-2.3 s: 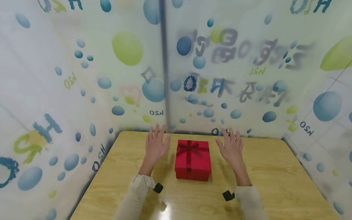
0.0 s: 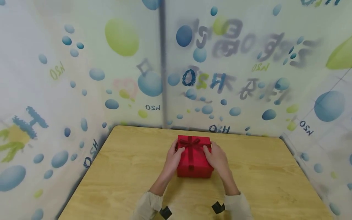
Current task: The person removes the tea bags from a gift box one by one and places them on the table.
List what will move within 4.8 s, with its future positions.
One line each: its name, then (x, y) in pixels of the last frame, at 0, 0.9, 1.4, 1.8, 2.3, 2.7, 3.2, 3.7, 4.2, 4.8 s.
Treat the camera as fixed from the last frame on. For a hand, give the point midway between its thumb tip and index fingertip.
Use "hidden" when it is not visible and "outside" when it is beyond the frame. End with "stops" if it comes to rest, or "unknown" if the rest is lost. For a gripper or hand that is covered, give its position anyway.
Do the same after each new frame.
red gift box lid with ribbon bow: (194, 150) (194, 147) (185, 142) (178, 141) (163, 144) (149, 143) (142, 150) (140, 153) stops
left hand: (178, 142) (177, 138) (168, 134) (161, 134) (145, 138) (130, 139) (123, 146) (124, 152) (122, 152) (120, 151)
right hand: (206, 145) (206, 140) (197, 138) (185, 141) (164, 152) (151, 150) (144, 158) (146, 160) (146, 161) (148, 163)

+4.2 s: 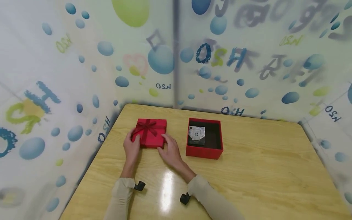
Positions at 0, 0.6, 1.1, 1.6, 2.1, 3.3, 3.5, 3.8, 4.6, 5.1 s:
white and black tea bag: (196, 135) (196, 135) (196, 135) (196, 135) (196, 135) (193, 137) (193, 138) (193, 137) (192, 133) (201, 128)
left hand: (133, 132) (130, 130) (149, 114) (169, 115) (184, 127) stops
right hand: (157, 141) (158, 144) (164, 136) (199, 122) (214, 123) (196, 134) (197, 133) (196, 134) (191, 131) (204, 124)

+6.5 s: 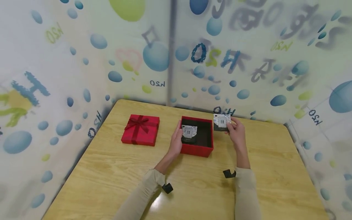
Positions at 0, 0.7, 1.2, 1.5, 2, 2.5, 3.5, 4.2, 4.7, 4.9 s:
white and black tea bag: (222, 122) (221, 128) stops
right hand: (225, 120) (223, 127) (224, 129) (224, 130) (225, 130) (219, 125) (189, 133) stops

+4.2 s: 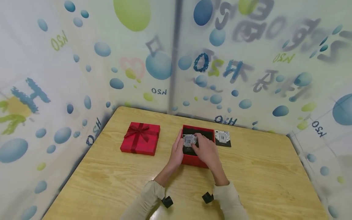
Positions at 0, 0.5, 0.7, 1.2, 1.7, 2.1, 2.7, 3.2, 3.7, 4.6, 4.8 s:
white and black tea bag: (190, 143) (189, 143) (189, 142) (189, 140) (193, 136) (201, 131) (214, 127) (219, 128) (222, 130) (236, 133) (238, 134)
right hand: (190, 141) (191, 140) (190, 140) (192, 137) (198, 132) (206, 129) (219, 128) (225, 128) (229, 129) (243, 132) (245, 134)

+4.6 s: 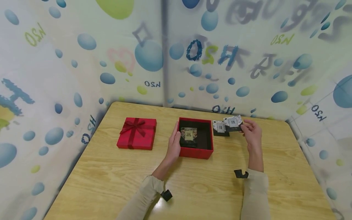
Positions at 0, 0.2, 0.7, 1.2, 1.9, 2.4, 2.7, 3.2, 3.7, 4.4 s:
white and black tea bag: (233, 123) (235, 124) (239, 129) stops
right hand: (241, 122) (243, 123) (245, 129) (244, 131) (245, 132) (245, 132) (244, 131) (244, 128) (239, 125) (220, 123)

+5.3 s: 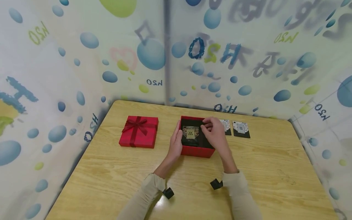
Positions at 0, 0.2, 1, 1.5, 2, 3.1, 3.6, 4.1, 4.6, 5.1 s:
dark tea bag with gold label: (190, 135) (190, 135) (189, 134) (189, 134) (188, 133) (188, 133) (191, 128) (199, 125) (209, 122) (219, 122)
right hand: (199, 125) (196, 127) (189, 133) (188, 132) (187, 133) (188, 131) (193, 124) (203, 118) (214, 117) (225, 117)

